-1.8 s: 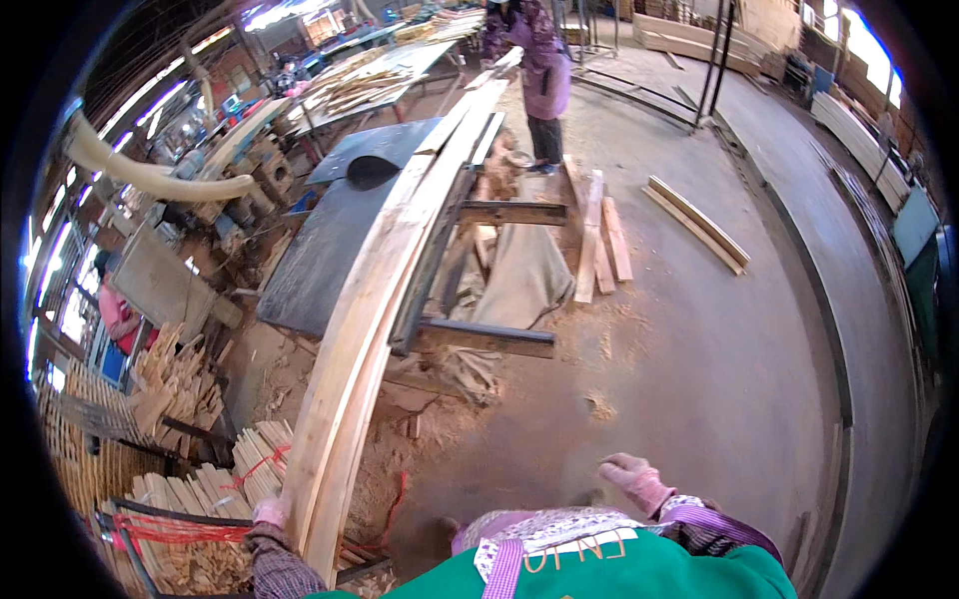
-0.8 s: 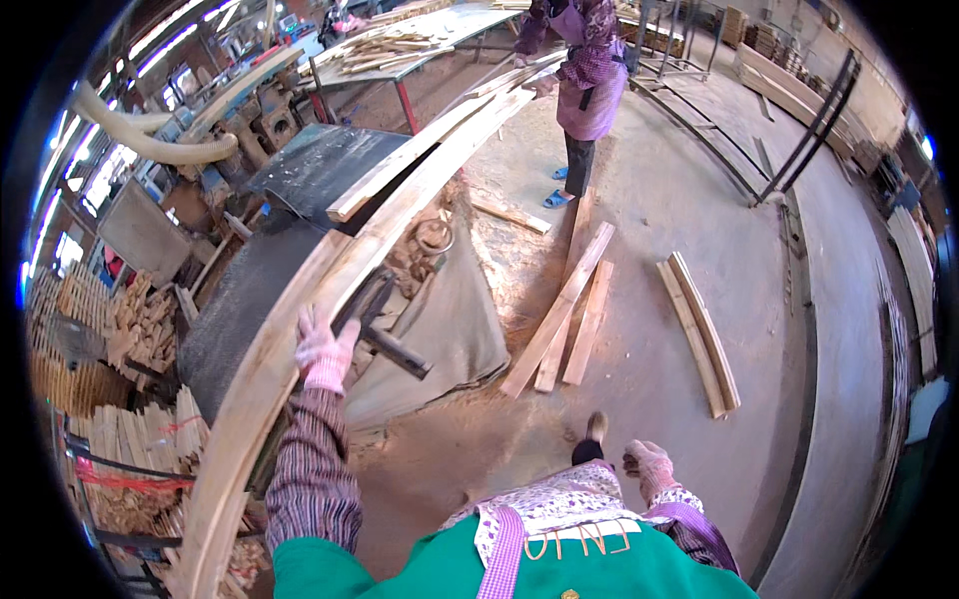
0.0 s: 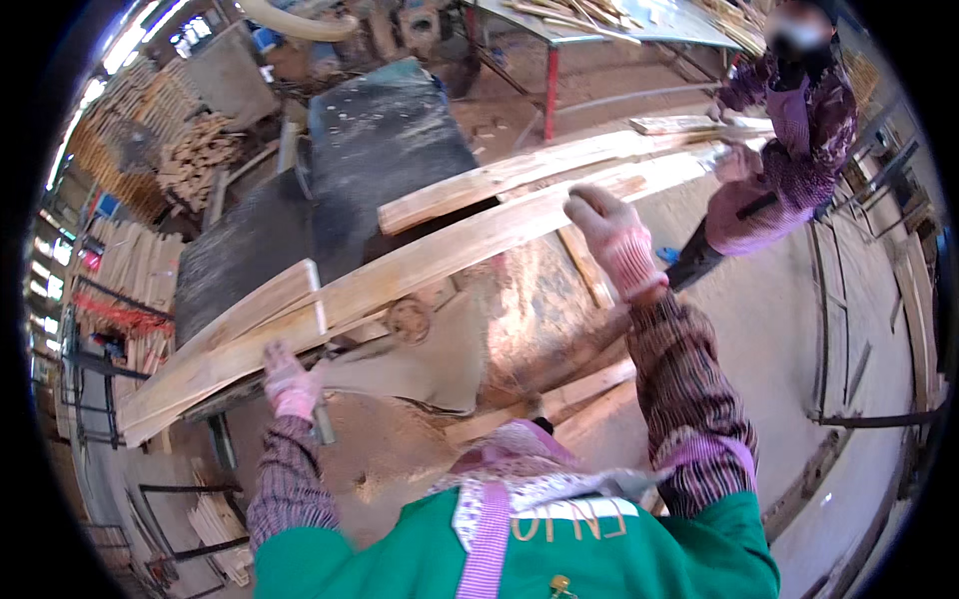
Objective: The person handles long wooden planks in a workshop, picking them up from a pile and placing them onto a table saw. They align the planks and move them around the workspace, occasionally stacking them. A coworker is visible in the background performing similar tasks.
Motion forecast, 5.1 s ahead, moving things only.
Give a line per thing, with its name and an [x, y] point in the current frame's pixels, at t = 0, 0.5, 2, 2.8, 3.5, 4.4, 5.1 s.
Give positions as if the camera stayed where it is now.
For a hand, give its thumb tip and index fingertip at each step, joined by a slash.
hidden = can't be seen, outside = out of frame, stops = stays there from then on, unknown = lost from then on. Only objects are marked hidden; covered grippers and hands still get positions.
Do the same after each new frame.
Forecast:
sawn wooden plank lengths: [517, 169] [530, 189] [107, 491] stops
left hand: [321, 364]/[276, 341] [305, 380]/[267, 362] [309, 393]/[269, 374] [333, 376]/[300, 354] [254, 518]/[236, 504] [162, 425]/[148, 390] [163, 417]/[160, 381]
right hand: [566, 203]/[568, 198] [517, 170]/[523, 172] [529, 163]/[529, 163] [267, 398]/[251, 361] [274, 383]/[264, 340] [201, 388]/[207, 357] [187, 385]/[204, 366]

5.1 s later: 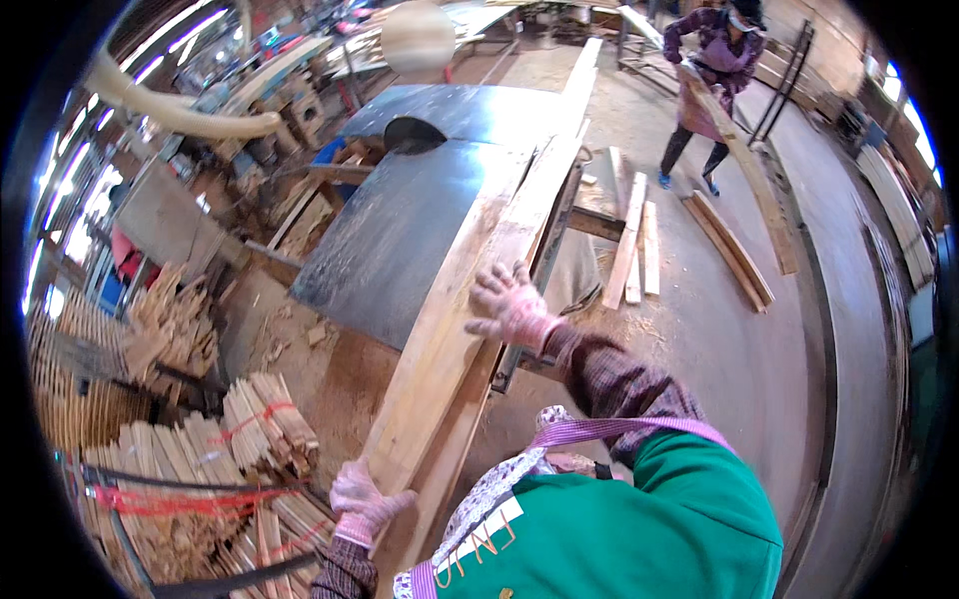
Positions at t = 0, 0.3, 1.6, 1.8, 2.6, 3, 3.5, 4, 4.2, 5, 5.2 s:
medium-length wooden plank bundle: [457, 307] [452, 302] [439, 255] [455, 226] [439, 282] [529, 309] [576, 349] [569, 325] [544, 394] [559, 332] [559, 332]
long wooden plank bundle: [524, 225] [524, 225] [524, 225] [524, 225] [524, 225] [524, 225] [524, 225] [524, 225] [471, 366] [468, 275] [467, 265]
left hand: [409, 502]/[361, 463] [380, 502]/[352, 465] [369, 420]/[336, 399] [393, 362]/[359, 347] [373, 398]/[380, 392] [431, 496]/[429, 445] [525, 461]/[518, 439] [512, 480]/[489, 442] [453, 523]/[400, 481] [371, 506]/[326, 465] [364, 496]/[320, 455]
right hand: [468, 329]/[476, 284] [434, 347]/[462, 301] [441, 419]/[458, 374] [440, 420]/[457, 376] [401, 353]/[403, 343] [507, 381]/[482, 342] [566, 375]/[560, 363] [547, 374]/[566, 361] [559, 381]/[576, 361] [412, 414]/[368, 395] [400, 405]/[356, 388]

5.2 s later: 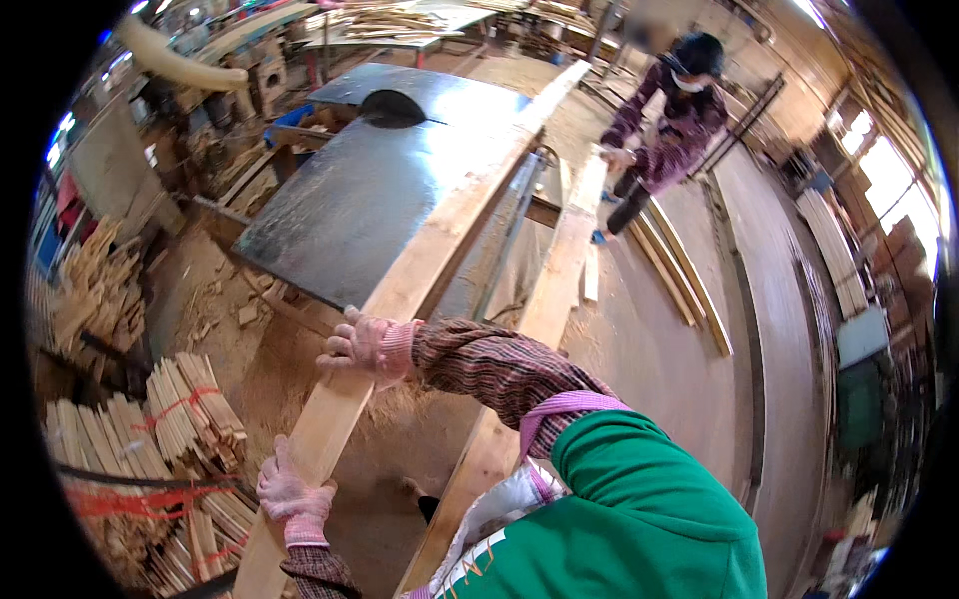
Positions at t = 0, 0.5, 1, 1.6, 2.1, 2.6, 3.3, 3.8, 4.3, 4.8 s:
long wooden plank bundle: [437, 243] [441, 228] [437, 229] [438, 232] [425, 294] [412, 289] [403, 223] [409, 224] [430, 226] [432, 213]
left hand: [327, 489]/[275, 441] [324, 485]/[271, 439] [324, 484]/[269, 438] [334, 493]/[275, 445] [359, 483]/[310, 447] [354, 486]/[306, 445] [260, 450]/[227, 417] [284, 460]/[262, 445] [314, 499]/[284, 478] [280, 484]/[241, 470]
right hand: [368, 383]/[320, 361] [375, 379]/[318, 360] [373, 383]/[319, 359] [378, 401]/[319, 360] [385, 369]/[342, 349] [381, 378]/[329, 354] [319, 358]/[289, 330] [332, 371]/[312, 343] [354, 401]/[328, 374] [345, 403]/[314, 367]

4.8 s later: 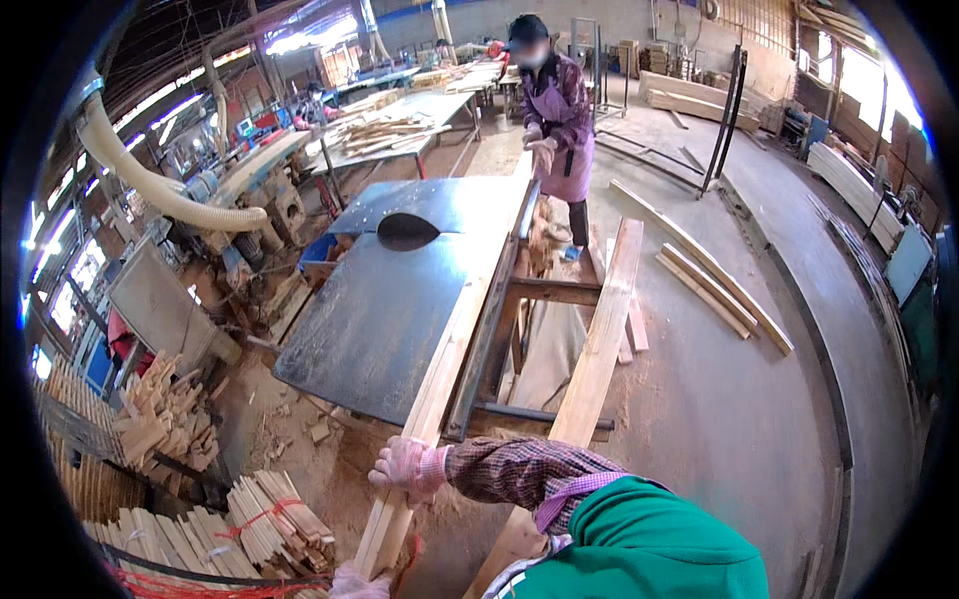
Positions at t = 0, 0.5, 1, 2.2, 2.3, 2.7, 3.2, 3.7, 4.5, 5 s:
long wooden plank bundle: [460, 329] [458, 338] [458, 337] [424, 349] [412, 345] [367, 347] [333, 352] [332, 353] [349, 371] [399, 370]
sliding metal saw table: [382, 322] [382, 322] [382, 322] [365, 322] [358, 318] [334, 314] [317, 317] [318, 312] [329, 308] [359, 313]
left hand: [368, 571]/[332, 563] [393, 573]/[354, 572] [394, 573]/[357, 573] [372, 566]/[337, 558] [358, 559]/[324, 551] [315, 537]/[289, 529] [293, 518]/[272, 513] [289, 513]/[264, 506] [321, 530]/[293, 527] [360, 523]/[332, 521]
right hand: [417, 502]/[386, 476] [418, 505]/[385, 476] [420, 503]/[387, 476] [415, 452]/[382, 420] [401, 446]/[369, 416] [360, 425]/[328, 401] [335, 422]/[306, 391] [333, 417]/[304, 388] [348, 430]/[331, 396] [405, 441]/[386, 407]

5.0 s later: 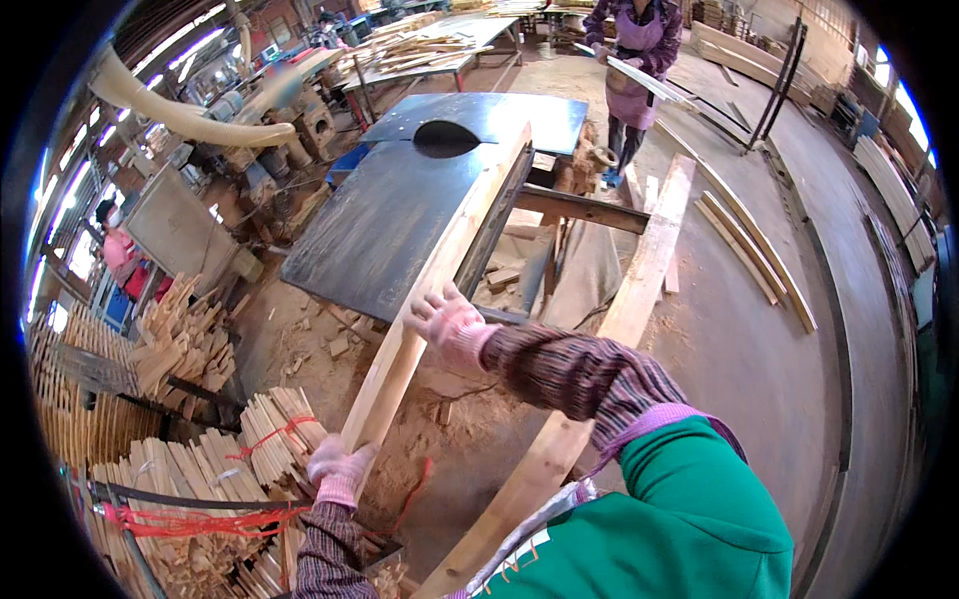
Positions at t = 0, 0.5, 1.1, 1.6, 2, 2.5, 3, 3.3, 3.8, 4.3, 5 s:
medium-length wooden plank bundle: [620, 326] [620, 326] [611, 348] [580, 313] [458, 185] [471, 188] [501, 210] [500, 255] [542, 179] [553, 164] [531, 168]
long wooden plank bundle: [435, 277] [539, 168] [521, 206] [521, 206] [521, 206] [521, 206] [521, 206] [529, 269] [562, 187] [571, 169] [548, 172]
sliding metal saw table: [390, 222] [414, 229] [414, 229] [414, 229] [414, 229] [414, 229] [414, 229] [414, 229] [414, 229] [414, 229] [422, 226]
left hand: [375, 447]/[345, 445] [493, 249]/[464, 249] [557, 479]/[527, 426] [483, 502]/[465, 454] [385, 340]/[364, 282] [433, 291]/[417, 271] [496, 238]/[482, 227] [487, 310]/[460, 281] [492, 382]/[453, 335] [530, 311]/[489, 268] [514, 297]/[466, 261]
right hand: [432, 358]/[415, 319] [646, 371]/[663, 346] [601, 388]/[591, 387] [563, 340]/[553, 341] [445, 174]/[449, 198] [461, 199]/[480, 205] [560, 241]/[573, 234] [546, 287]/[553, 269] [476, 328]/[459, 294] [503, 264]/[493, 248] [500, 269]/[499, 238]

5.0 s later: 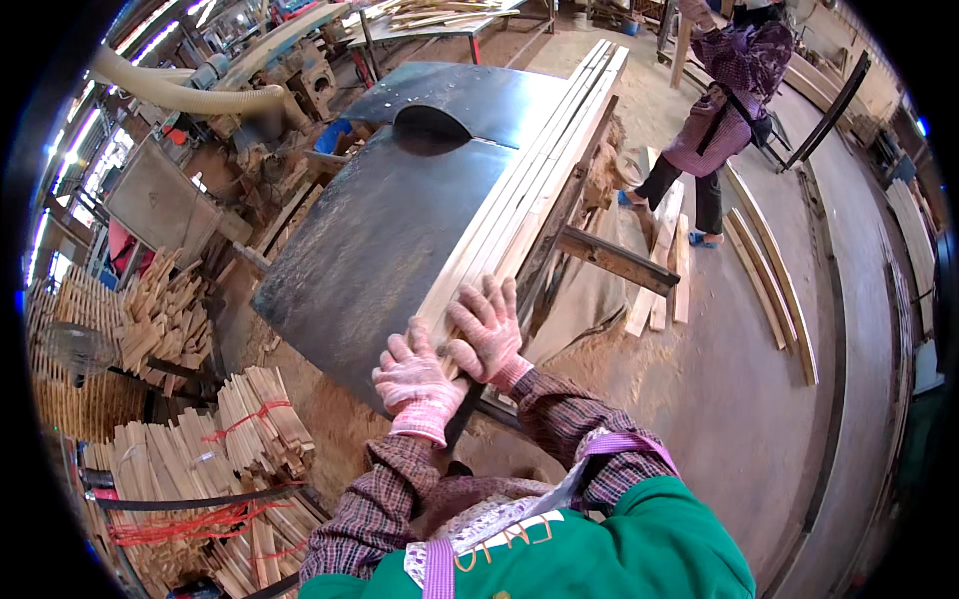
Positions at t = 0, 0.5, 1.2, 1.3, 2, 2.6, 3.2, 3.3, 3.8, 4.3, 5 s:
medium-length wooden plank bundle: [502, 207] [381, 166] [370, 175] [368, 175] [372, 178] [319, 184] [377, 268] [385, 269] [409, 266] [410, 297] [387, 331]
long wooden plank bundle: [527, 214] [400, 177] [387, 183] [386, 183] [391, 186] [335, 190] [383, 283] [388, 284] [404, 269] [390, 270] [413, 325]
short wooden slat: hidden hidden [317, 193] [317, 193] [317, 193] [317, 193] [346, 254] [363, 255] [432, 280] hidden hidden
sliding metal saw table: [382, 240] [317, 210] [301, 221] [301, 220] [298, 219] [267, 212] [350, 271] stops
left hand: [461, 374]/[407, 319] [344, 306]/[298, 262] [331, 290]/[291, 255] [335, 290]/[297, 255] [343, 299]/[300, 264] [305, 280]/[274, 249] [329, 286]/[344, 284] [353, 286]/[363, 280] [397, 311]/[413, 301] [310, 340]/[350, 342] [278, 388]/[280, 346]
right hand: [443, 344]/[448, 300] [326, 269]/[325, 247] [321, 260]/[318, 243] [323, 263]/[322, 241] [330, 248]/[332, 226] [308, 236]/[311, 212] [375, 217]/[439, 196] [379, 218]/[445, 199] [407, 254]/[457, 222] [417, 192]/[423, 194] [432, 236]/[418, 229]

